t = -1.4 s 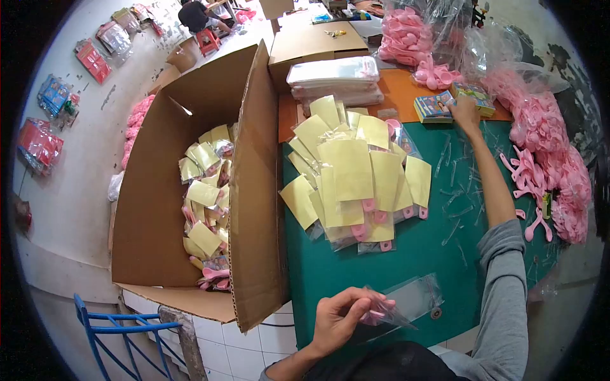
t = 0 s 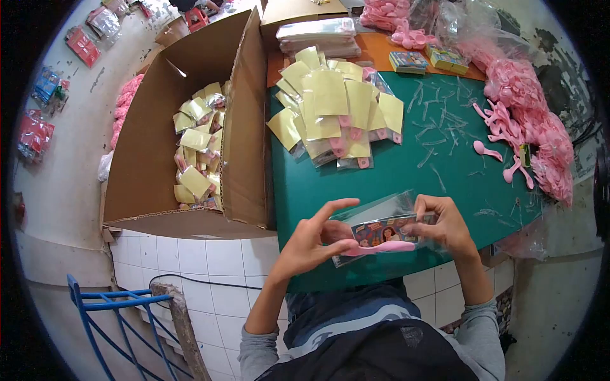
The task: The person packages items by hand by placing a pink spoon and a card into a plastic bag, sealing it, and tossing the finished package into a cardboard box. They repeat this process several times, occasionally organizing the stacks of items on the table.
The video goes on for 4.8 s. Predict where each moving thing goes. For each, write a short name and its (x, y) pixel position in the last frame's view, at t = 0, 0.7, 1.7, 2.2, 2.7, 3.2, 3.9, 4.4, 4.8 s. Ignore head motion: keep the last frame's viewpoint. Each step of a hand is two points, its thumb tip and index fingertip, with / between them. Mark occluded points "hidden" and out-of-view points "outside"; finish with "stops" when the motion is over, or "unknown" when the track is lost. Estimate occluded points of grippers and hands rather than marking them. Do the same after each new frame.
pink plastic spoon: (379, 249) (392, 258) (381, 242) (377, 240) (383, 252) (384, 257) (386, 224) (385, 181) (385, 181)
clear plastic bag: (386, 238) (392, 248) (365, 223) (363, 225) (367, 242) (365, 232) (364, 191) (386, 154) (386, 154)
printed card with yellow back: (383, 231) (386, 244) (364, 212) (360, 210) (365, 221) (364, 226) (362, 181) (389, 150) (389, 150)
pink plastic spoon: (487, 151) (487, 151) (487, 151) (487, 151) (487, 151) (487, 151) (487, 151) (490, 145) (462, 170)
left hand: (358, 244)/(355, 202) (358, 253)/(345, 209) (357, 262)/(350, 232) (359, 255)/(371, 249) (354, 271)/(357, 257) (360, 265)/(356, 262) (358, 232)/(356, 196) (386, 212)/(385, 196) (380, 210)/(381, 202)
right hand: (405, 233)/(412, 226) (406, 235)/(405, 223) (369, 281)/(370, 272) (512, 163)/(511, 159) (386, 263)/(390, 253) (390, 250)/(392, 248) (401, 217)/(399, 191) (501, 157)/(501, 151) (482, 181)/(489, 172)

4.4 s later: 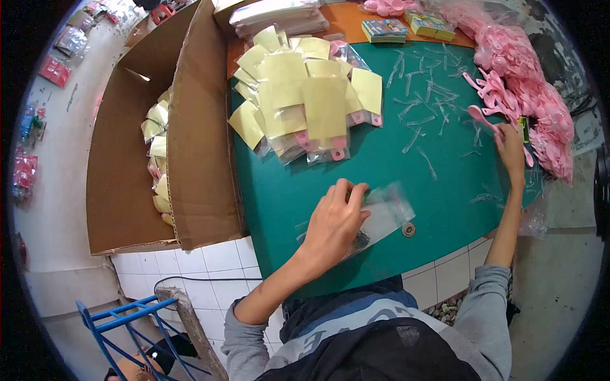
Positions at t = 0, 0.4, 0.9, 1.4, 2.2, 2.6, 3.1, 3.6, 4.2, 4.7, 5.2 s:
pink plastic spoon: (485, 121) (456, 161) (420, 203) (416, 202) (393, 217) (368, 211) (339, 221) (332, 228) (365, 251) (365, 254) (356, 241)
clear plastic bag: (376, 217) (372, 220) (364, 223) (370, 229) (376, 227) (370, 219) (354, 215) (340, 216) (379, 239) (383, 241) (339, 226)
printed card with yellow back: hidden hidden hidden hidden hidden hidden (423, 16) (381, 147) (374, 227) (374, 232) (333, 211)
left hand: (367, 211)/(364, 193) (360, 210)/(360, 200) (361, 207)/(365, 186) (369, 216)/(369, 205) (374, 221)/(379, 203) (355, 203)/(370, 203) (322, 193)/(346, 192) (325, 189)/(344, 190) (373, 239)/(369, 190) (329, 258)/(317, 207) (324, 270)/(310, 238)
right hand: (499, 134)/(498, 127) (480, 173)/(488, 162) (446, 198)/(449, 189) (442, 197)/(462, 181) (411, 206)/(430, 189) (426, 232)/(402, 189) (394, 23)/(404, 25) (404, 128)/(398, 102) (389, 242)/(381, 222) (396, 240)/(403, 235) (366, 283)/(358, 258)

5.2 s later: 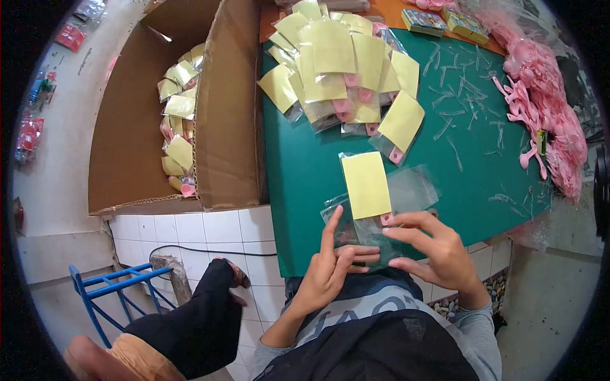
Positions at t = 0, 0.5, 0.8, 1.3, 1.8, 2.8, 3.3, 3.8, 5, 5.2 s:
pink plastic spoon: (387, 218) (386, 218) (384, 234) (383, 231) (386, 242) (385, 250) (371, 90) hidden hidden hidden
clear plastic bag: (370, 202) (370, 202) (367, 209) (368, 216) (371, 224) (367, 222) (353, 67) (369, 100) stops
printed card with yellow back: (366, 185) (366, 186) (365, 200) (364, 197) (367, 206) (366, 215) (351, 56) (368, 92) stops
pink plastic spoon: hidden hidden hidden hidden hidden hidden hidden (523, 151) (446, 170) (444, 172)
left hand: (351, 246)/(337, 211) (353, 261)/(344, 224) (359, 251)/(354, 221) (359, 249)/(370, 242) (353, 262)/(366, 253) (356, 261)/(350, 244) (358, 125)/(348, 96) (400, 189)/(401, 178) (398, 184)/(394, 170) (398, 182)/(396, 165)
right hand: (395, 263)/(392, 235) (374, 269)/(375, 258) (372, 281)/(374, 273) (524, 129)/(522, 124) (390, 253)/(393, 246) (393, 245)/(393, 234) (490, 114)/(481, 98) (519, 120)/(516, 112) (486, 162)/(492, 159) (481, 166)/(489, 162)

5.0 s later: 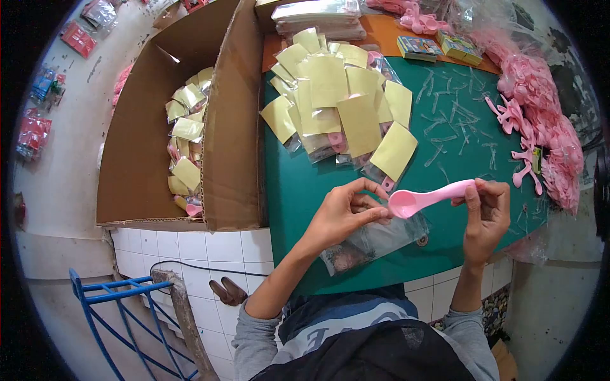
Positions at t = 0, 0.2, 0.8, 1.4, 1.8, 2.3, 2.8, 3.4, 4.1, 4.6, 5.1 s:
pink plastic spoon: (431, 197) (429, 199) (411, 205) (396, 211) (352, 222) (334, 278) (325, 279) (357, 231) (366, 249) (373, 245) (371, 251)
clear plastic bag: (381, 224) (381, 224) (385, 225) (388, 225) (349, 220) (340, 292) (329, 284) (365, 222) (370, 243) (374, 241) (376, 243)
printed card with yellow back: hidden hidden hidden hidden hidden hidden (457, 41) (402, 197) (398, 224) (373, 225) (367, 238)
left hand: (385, 211)/(383, 198) (386, 209)/(385, 193) (386, 204)/(381, 206) (379, 202)/(384, 209) (310, 201)/(349, 199) (315, 263)/(348, 259) (283, 254)/(322, 255) (351, 195)/(363, 206) (373, 219)/(379, 216) (360, 241)/(332, 179) (342, 252)/(331, 213)
right hand: (469, 188)/(476, 184) (465, 192)/(472, 188) (444, 188)/(450, 186) (430, 197)/(432, 195) (439, 201)/(436, 196) (503, 104)/(503, 98) (431, 38)/(439, 38) (438, 189)/(440, 180) (420, 220)/(426, 207) (388, 230)/(395, 220) (397, 234)/(401, 232)

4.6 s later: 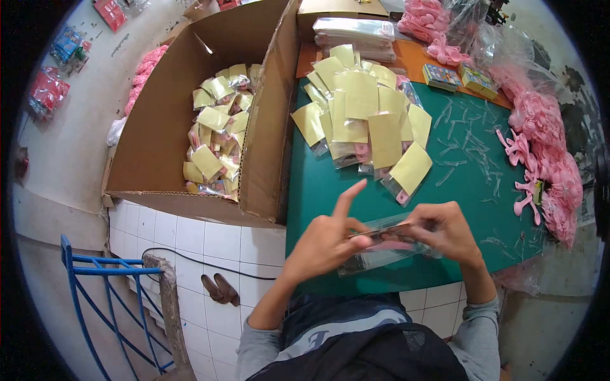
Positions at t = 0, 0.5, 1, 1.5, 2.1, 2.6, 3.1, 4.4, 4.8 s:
pink plastic spoon: (389, 246) (387, 253) (397, 296) (381, 249) (381, 250) (380, 250) (376, 257) (378, 269) (378, 277)
clear plastic bag: (393, 240) (394, 245) (371, 271) (372, 232) (372, 231) (372, 231) (368, 236) (370, 251) (364, 249)
printed card with yellow back: (389, 230) (382, 241) (367, 264) (371, 215) (372, 216) (372, 216) (368, 224) (369, 232) (364, 242)
left hand: (378, 241)/(359, 182) (359, 250)/(352, 213) (353, 270)/(330, 234) (329, 281)/(323, 257) (319, 282)/(318, 261) (322, 276)/(322, 255) (352, 268)/(345, 236) (351, 274)/(352, 262) (353, 284)/(352, 278)
right hand: (403, 234)/(410, 227) (410, 239)/(413, 238) (392, 298)/(373, 263) (379, 291)/(371, 260) (354, 287)/(360, 280) (353, 284)/(360, 279) (357, 299)/(360, 291) (390, 276)/(388, 270) (387, 277)/(391, 272)

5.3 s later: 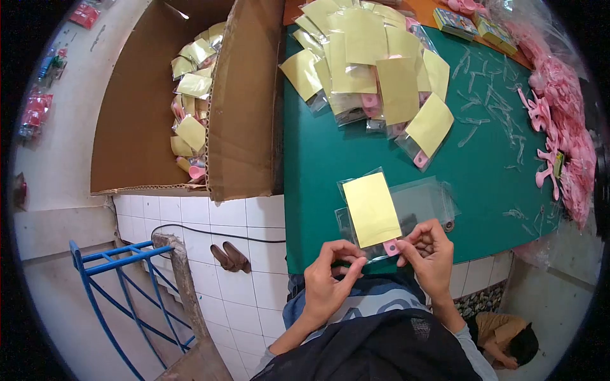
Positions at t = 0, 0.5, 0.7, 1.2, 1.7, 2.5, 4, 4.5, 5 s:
pink plastic spoon: (391, 247) (390, 248) (380, 143) (352, 98) stops
clear plastic bag: (373, 216) (373, 218) (361, 109) (349, 64) stops
printed card with yellow back: (372, 210) (372, 210) (357, 97) (351, 55) stops
pink plastic spoon: hidden hidden (548, 110) (521, 111) (523, 112) (473, 197) (451, 217) (500, 321) (402, 193)
clear plastic bag: hidden hidden (407, 218) (407, 218) (431, 206) (411, 231) (441, 227) (411, 295) (361, 246)
left hand: (361, 258)/(354, 249) (360, 258)/(354, 225) (347, 157)/(342, 110) (413, 200)/(417, 178) (413, 200)/(415, 192) (418, 204)/(415, 187) (421, 189)/(427, 188) (358, 229)/(395, 229) (300, 212)/(344, 222)
right hand: (399, 242)/(409, 239) (403, 246)/(401, 222) (461, 185)/(454, 169) (513, 92)/(518, 95) (549, 128)/(543, 128) (505, 187)/(493, 195) (463, 197)/(457, 183) (521, 98)/(519, 74) (469, 19)/(475, 23)

